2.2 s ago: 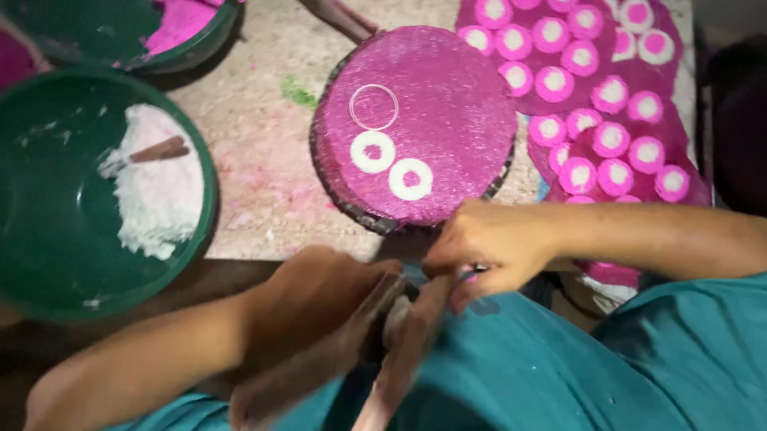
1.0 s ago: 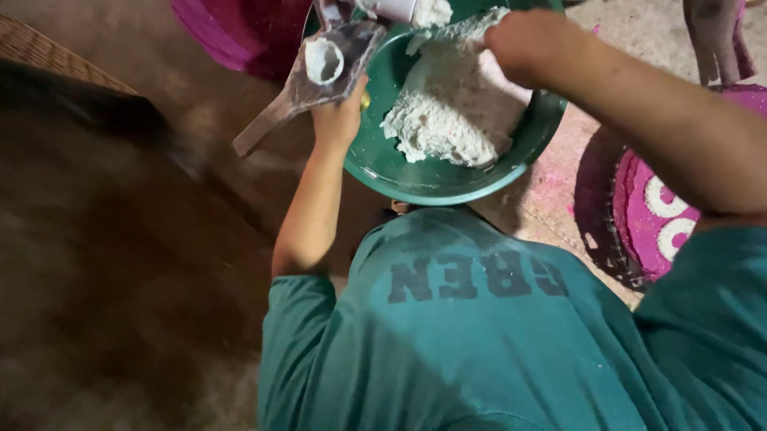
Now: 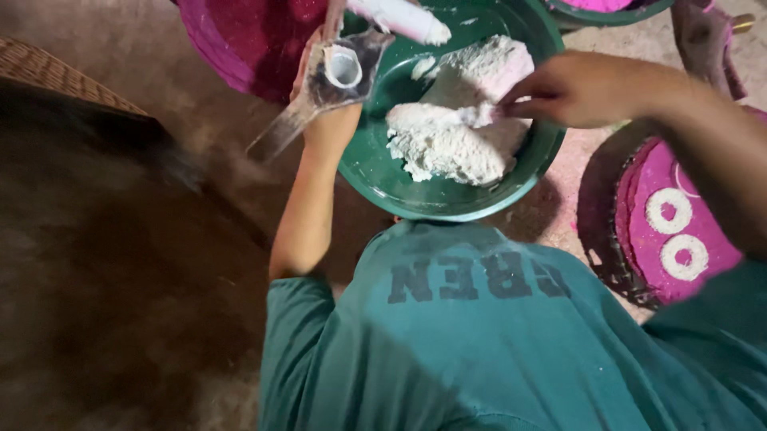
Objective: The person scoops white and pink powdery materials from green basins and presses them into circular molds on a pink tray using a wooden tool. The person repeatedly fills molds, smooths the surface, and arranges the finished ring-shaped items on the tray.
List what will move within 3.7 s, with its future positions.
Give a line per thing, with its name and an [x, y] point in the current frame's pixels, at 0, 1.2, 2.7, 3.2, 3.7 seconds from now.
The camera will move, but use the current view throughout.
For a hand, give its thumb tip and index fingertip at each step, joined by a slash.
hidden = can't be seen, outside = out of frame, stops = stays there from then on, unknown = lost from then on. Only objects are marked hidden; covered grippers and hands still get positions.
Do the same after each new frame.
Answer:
wooden dough press with brass nozzle: [340, 69] [417, 115] [344, 18] [587, 190] [702, 292]
wooden spatula for white dough: [494, 111] [481, 127] [475, 112] [497, 113] [497, 113]
left hand: [369, 65]/[345, 38] [433, 122]/[427, 79] [376, 46]/[369, 33] [546, 214]/[574, 185] [655, 301]/[697, 283]
right hand: [521, 116]/[497, 112] [573, 161]/[568, 146] [519, 150]/[501, 120] outside [753, 337]/outside

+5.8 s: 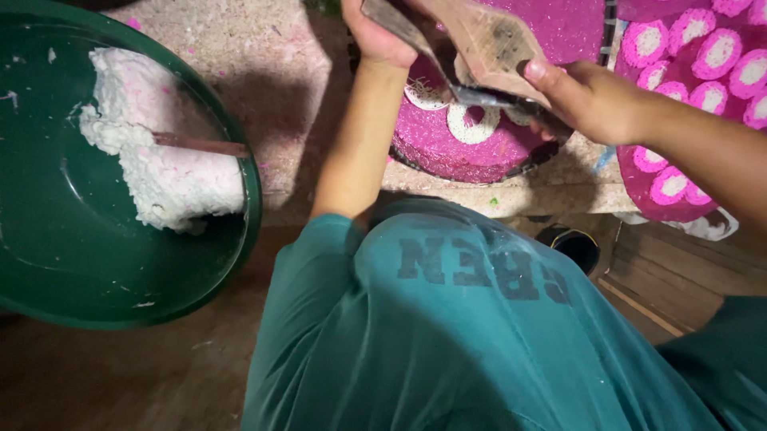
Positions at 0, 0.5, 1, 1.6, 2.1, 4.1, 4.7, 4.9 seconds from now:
wooden dough press with brass nozzle: [485, 57] [459, 50] [589, 31] [630, 54] [622, 51] [464, 28] [589, 49] [605, 57]
thin ring mold: [429, 84] [429, 84] [429, 84] [414, 19] [406, 48] [406, 48] [397, 58] [397, 56]
round pink tray: [491, 78] [491, 78] [491, 78] [491, 78] [479, 65] [468, 58] stops
right hand: [531, 67]/[530, 118] [500, 67]/[500, 108] [645, 52]/[600, 88] [693, 125]/[610, 106] [675, 128]/[608, 116] [521, 39]/[528, 67] [636, 93]/[576, 106] [644, 105]/[584, 113]

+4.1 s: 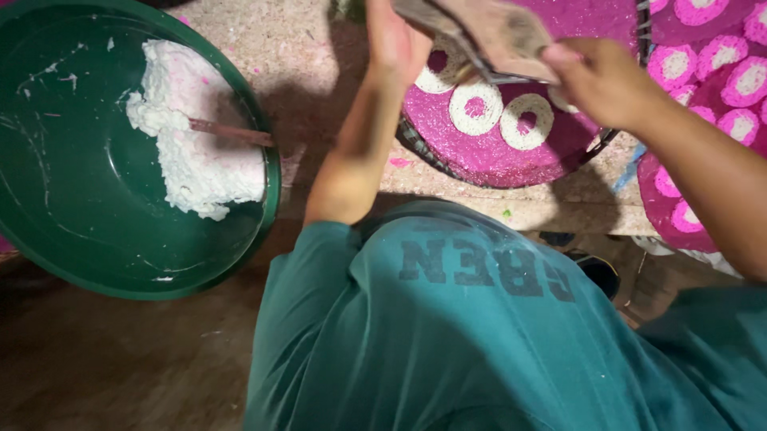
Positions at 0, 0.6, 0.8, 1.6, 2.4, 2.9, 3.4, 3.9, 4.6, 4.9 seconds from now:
wooden dough press with brass nozzle: [497, 38] [620, 64] [636, 73] [520, 280] [46, 303] outside outside outside [39, 276] outside
wooden spatula for white dough: [216, 129] [216, 129] [216, 129] [216, 129] [128, 125] [82, 122] hidden hidden [96, 234] outside
thin ring mold: [437, 62] [428, 66] [427, 66] outside stops
right hand: [554, 50]/[557, 79] [667, 108]/[604, 120] [674, 121]/[611, 128] [582, 249]/[589, 214] [148, 135]/[86, 134] [115, 127]/[113, 122] [96, 166]/[108, 160] [94, 187]/[105, 180] [48, 304]/[18, 292] [15, 297]/outside

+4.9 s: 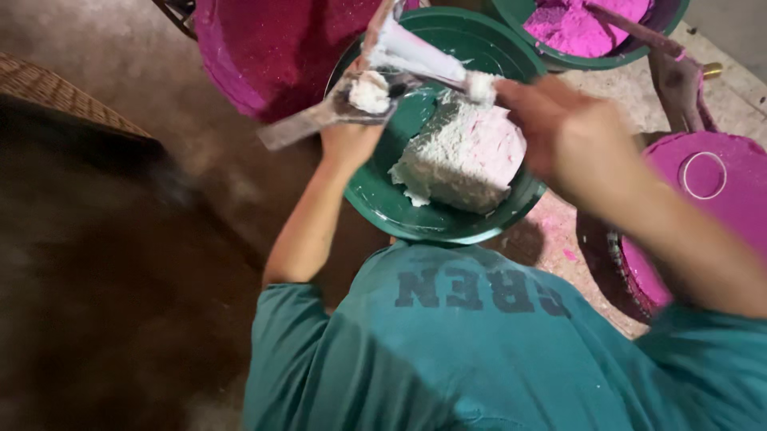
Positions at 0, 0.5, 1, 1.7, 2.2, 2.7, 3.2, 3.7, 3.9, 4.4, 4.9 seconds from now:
wooden dough press with brass nozzle: [366, 91] [370, 88] [357, 70] [371, 65] [388, 70] [390, 91] [381, 119] [368, 90] [387, 81] [354, 46] [577, 200]
wooden spatula for white dough: [461, 84] [431, 80] [450, 83] [424, 115] [432, 119] [476, 120] [466, 126] [458, 106] [429, 110] [432, 129] [466, 126]
left hand: [400, 104]/[375, 63] [392, 102]/[379, 69] [387, 88]/[380, 62] [389, 59]/[369, 12] [392, 57]/[383, 30] [420, 88]/[402, 43] [415, 139]/[405, 91] [401, 107]/[391, 70] [409, 89]/[391, 39] [381, 62]/[361, 28] [543, 229]/[561, 204]
right hand: [507, 128]/[482, 87] [468, 130]/[451, 127] [489, 129]/[467, 155] [458, 149]/[449, 117] [464, 149]/[456, 121] [501, 130]/[491, 121] [550, 158]/[546, 146] [518, 146]/[505, 120] [465, 150]/[454, 113] [474, 163]/[459, 135] [751, 173]/[736, 114]

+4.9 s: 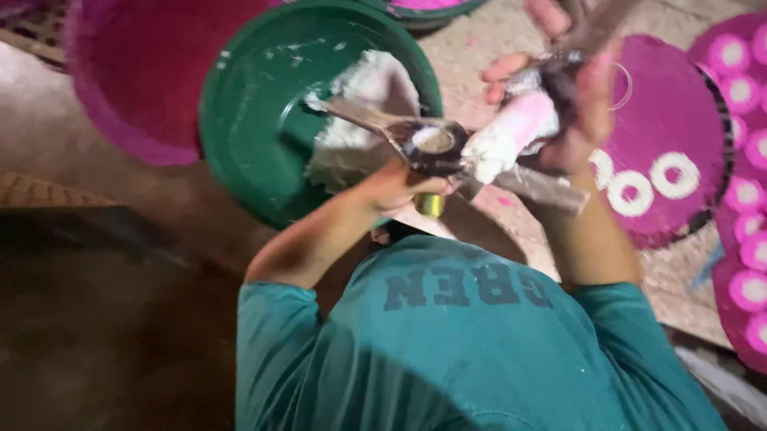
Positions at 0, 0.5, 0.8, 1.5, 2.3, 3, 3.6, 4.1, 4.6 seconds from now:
wooden dough press with brass nozzle: [467, 144] [573, 205] [635, 182] [687, 188] [618, 166] [645, 123] [636, 106] [642, 140] outside
thin ring mold: [614, 86] [614, 86] [614, 86] [614, 86] [614, 86] [614, 86] [614, 86] [614, 86] [574, 127]
round pink tray: [635, 141] [635, 141] [635, 141] [618, 137] [657, 140] stops
left hand: [450, 182]/[460, 152] [567, 226]/[586, 193] [583, 184]/[606, 164] [528, 116]/[523, 91] [582, 90]/[615, 72] [556, 21]/[583, 42] unknown
right hand: [601, 66]/[577, 9] [601, 236]/[645, 194] [666, 252]/[627, 194] [650, 257]/[649, 231] [680, 213]/[605, 205] [696, 137]/[644, 179] [672, 125]/[650, 151] [696, 162]/[664, 204] outside/[724, 205]

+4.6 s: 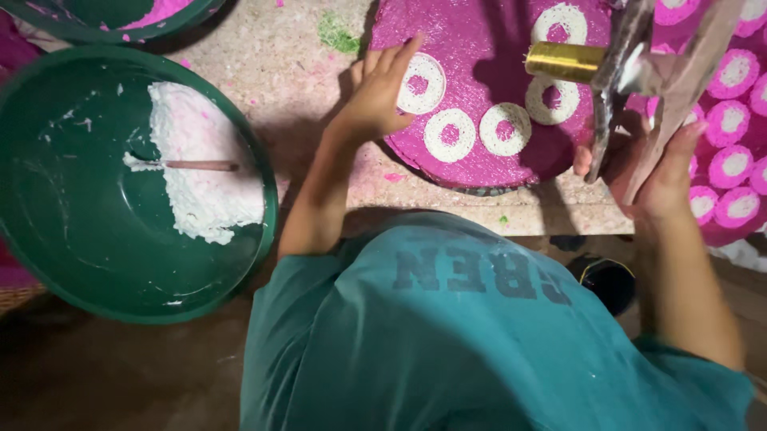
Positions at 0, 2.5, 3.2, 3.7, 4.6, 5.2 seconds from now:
wooden dough press with brass nozzle: [633, 72] [602, 42] [670, 107] [650, 125] [321, 390] outside
wooden spatula for white dough: [186, 165] [186, 165] [186, 165] [186, 165] [186, 165] [131, 189]
thin ring mold: [417, 84] [472, 74] [477, 28] [465, 21] outside outside
left hand: [413, 118]/[420, 31] [484, 18]/outside [481, 66]/outside [499, 63]/outside [292, 421]/[277, 358] outside
right hand: [719, 126]/[598, 106] [655, 50]/[634, 86] [705, 167]/[627, 158] [654, 185]/[615, 175] [411, 396]/[409, 344] [110, 250]/[54, 226]

